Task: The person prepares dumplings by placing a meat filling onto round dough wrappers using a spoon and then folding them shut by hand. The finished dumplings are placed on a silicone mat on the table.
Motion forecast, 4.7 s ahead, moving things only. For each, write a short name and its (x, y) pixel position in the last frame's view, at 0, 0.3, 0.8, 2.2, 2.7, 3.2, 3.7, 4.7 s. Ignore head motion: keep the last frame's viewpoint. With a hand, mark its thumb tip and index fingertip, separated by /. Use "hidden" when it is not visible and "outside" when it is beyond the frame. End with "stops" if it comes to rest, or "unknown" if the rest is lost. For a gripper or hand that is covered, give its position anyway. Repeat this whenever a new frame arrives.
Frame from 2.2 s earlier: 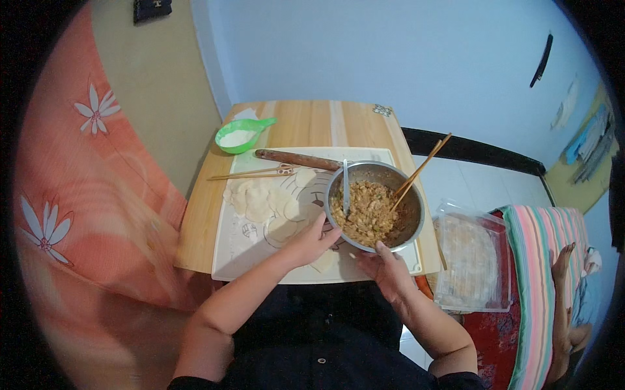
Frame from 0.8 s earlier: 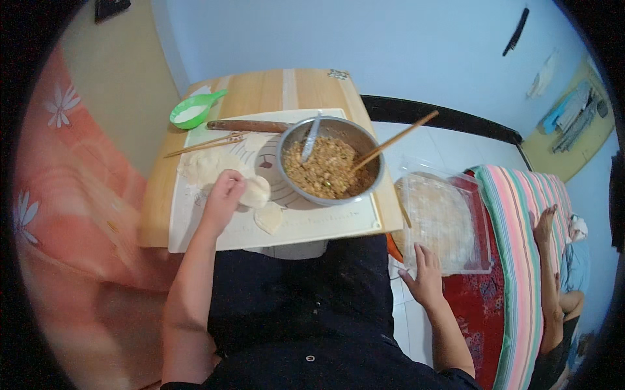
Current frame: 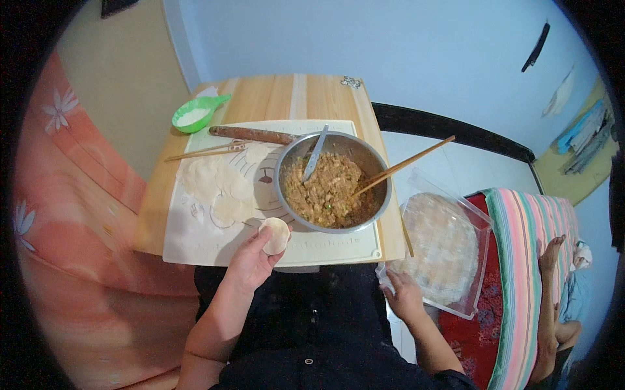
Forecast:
pair of brown wooden chopsticks: (403, 165) (403, 165) (403, 165) (416, 116) (368, 120) stops
flat metal filling spoon: (315, 152) (315, 152) (315, 152) (315, 152) (315, 152) (315, 152) (331, 169) (345, 208)
round dough wrapper: (274, 235) (299, 250) (336, 259) (286, 230) (278, 227) (273, 226) (270, 236) (271, 240)
left hand: (266, 228)/(278, 223) (288, 245)/(302, 237) (326, 242)/(346, 239) (272, 227)/(284, 215) (263, 223)/(275, 212) (260, 223)/(272, 211) (256, 232)/(270, 220) (258, 236)/(270, 223)
right hand: (387, 284)/(390, 276) (388, 256)/(385, 250) (350, 250)/(347, 254) (402, 116)/(399, 115) (360, 119)/(364, 131) (335, 128)/(335, 121) (344, 163)/(346, 162) (359, 198)/(352, 209)

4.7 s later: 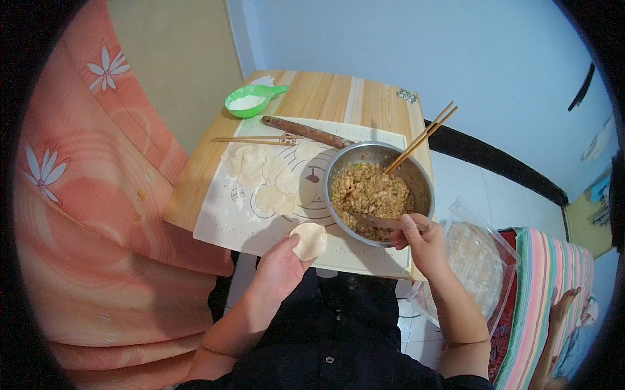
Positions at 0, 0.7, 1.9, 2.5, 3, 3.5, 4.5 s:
flat metal filling spoon: (387, 223) (423, 225) (395, 251) (398, 245) (415, 225) stops
round dough wrapper: (309, 241) (364, 227) (360, 232) (364, 233) (353, 240) (372, 260) (370, 263)
left hand: (297, 235)/(310, 224) (341, 208)/(367, 207) (345, 210)/(371, 213) (349, 209)/(375, 213) (338, 218)/(363, 222) (359, 239)/(383, 241) (372, 269)/(377, 237)
right hand: (402, 216)/(393, 226) (455, 234)/(440, 231) (417, 295)/(421, 276) (419, 285)/(422, 268) (434, 255)/(433, 240) (387, 284)/(385, 271) (383, 262)/(383, 256)

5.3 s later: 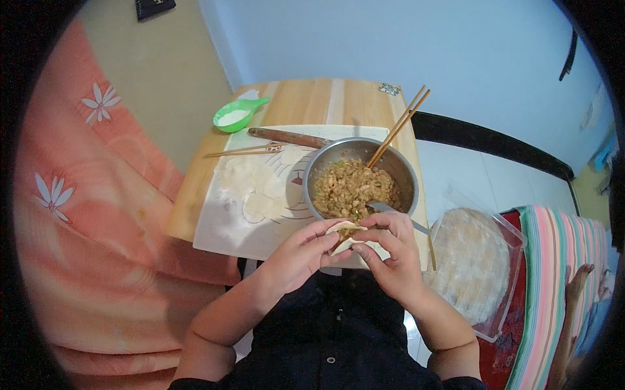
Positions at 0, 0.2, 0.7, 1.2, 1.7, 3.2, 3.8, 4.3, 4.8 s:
flat metal filling spoon: (395, 214) (395, 214) (398, 216) (415, 198) (393, 207) (394, 216) (397, 210) (386, 212) (412, 201)
round dough wrapper: (347, 236) (346, 233) (325, 223) (330, 218) (336, 216) (351, 220) (343, 221) (342, 222) (340, 234)
left hand: (333, 233)/(349, 222) (327, 225)/(345, 220) (308, 215)/(326, 211) (315, 209)/(331, 206) (322, 204)/(339, 201) (332, 198)/(355, 202) (325, 197)/(351, 201) (325, 200)/(349, 205) (320, 214)/(345, 216)
right hand: (360, 249)/(361, 233) (365, 250)/(365, 239) (409, 229)/(415, 209) (450, 191)/(434, 192) (430, 191)/(414, 196) (430, 198)/(416, 204) (441, 204)/(427, 206) (434, 202)/(421, 205) (432, 216)/(457, 198)

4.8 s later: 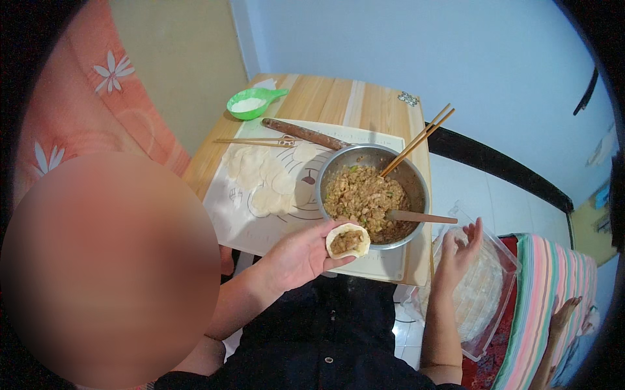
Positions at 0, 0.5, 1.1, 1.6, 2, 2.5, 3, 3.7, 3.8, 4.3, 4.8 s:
round dough wrapper: (348, 242) (356, 261) (349, 267) (350, 264) (352, 268) (354, 272) (354, 275) (358, 276) (358, 276) (363, 278) (364, 277)
left hand: (331, 219)/(355, 224) (346, 242)/(367, 243) (350, 277)/(360, 253) (352, 275)/(359, 246) (353, 279)/(361, 248) (355, 285)/(366, 258) (359, 289)/(369, 257) (361, 289)/(364, 263) (360, 288)/(364, 263) (364, 289)/(370, 271) (364, 288)/(370, 271)
right hand: (438, 234)/(464, 220) (371, 272)/(374, 263) (371, 283)/(372, 260) (373, 272)/(373, 261) (377, 273)/(378, 257) (375, 277)/(378, 264) (377, 279)/(378, 267) (378, 279)/(381, 273) (381, 276)/(381, 271) (381, 283)/(382, 267) (383, 283)/(385, 272)

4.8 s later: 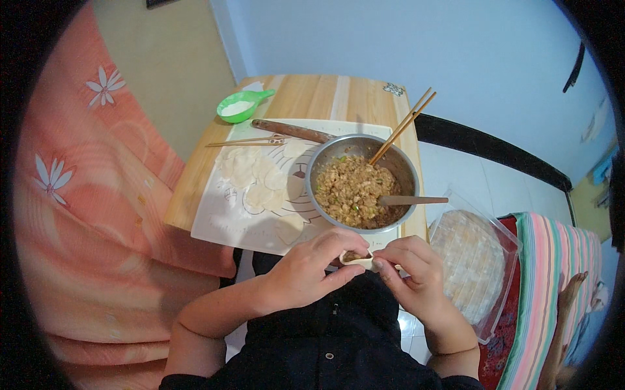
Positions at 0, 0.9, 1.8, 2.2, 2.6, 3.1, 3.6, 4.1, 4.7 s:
round dough wrapper: (356, 259) (376, 240) (362, 243) (363, 248) (364, 250) (365, 250) (365, 256) (366, 257) (348, 233)
left hand: (358, 271)/(362, 253) (374, 260)/(376, 218) (368, 256)/(372, 232) (361, 252)/(371, 240) (363, 258)/(370, 244) (363, 255)/(371, 237) (364, 256)/(371, 241) (364, 250)/(375, 244) (342, 216)/(361, 217)
right hand: (376, 265)/(377, 253) (390, 248)/(394, 244) (376, 253)/(377, 243) (381, 252)/(381, 243) (377, 255)/(375, 242) (379, 254)/(377, 241) (378, 255)/(377, 246) (382, 245)/(385, 228) (383, 201)/(383, 204)

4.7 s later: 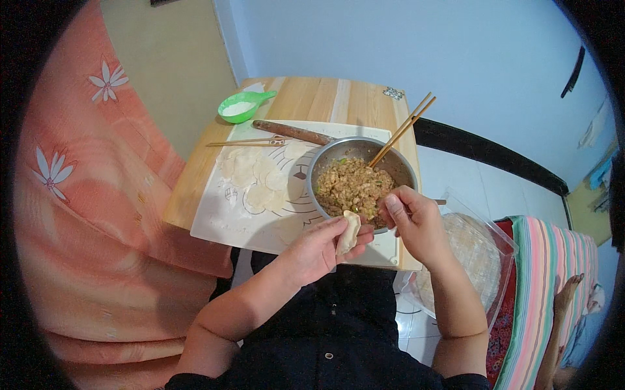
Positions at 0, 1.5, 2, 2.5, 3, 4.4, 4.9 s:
round dough wrapper: (348, 233) (340, 218) (333, 219) (342, 235) stops
left hand: (342, 217)/(360, 218) (331, 211)/(344, 200) (326, 213)/(336, 201) (337, 223)/(349, 215) (337, 222)/(347, 209) (338, 224)/(345, 207) (344, 233)/(346, 213)
right hand: (382, 202)/(383, 205) (357, 226)/(362, 247) (346, 243)/(357, 252) (347, 219)/(345, 207) (344, 215)/(341, 199) (352, 222)/(345, 205) (354, 225)/(348, 206)

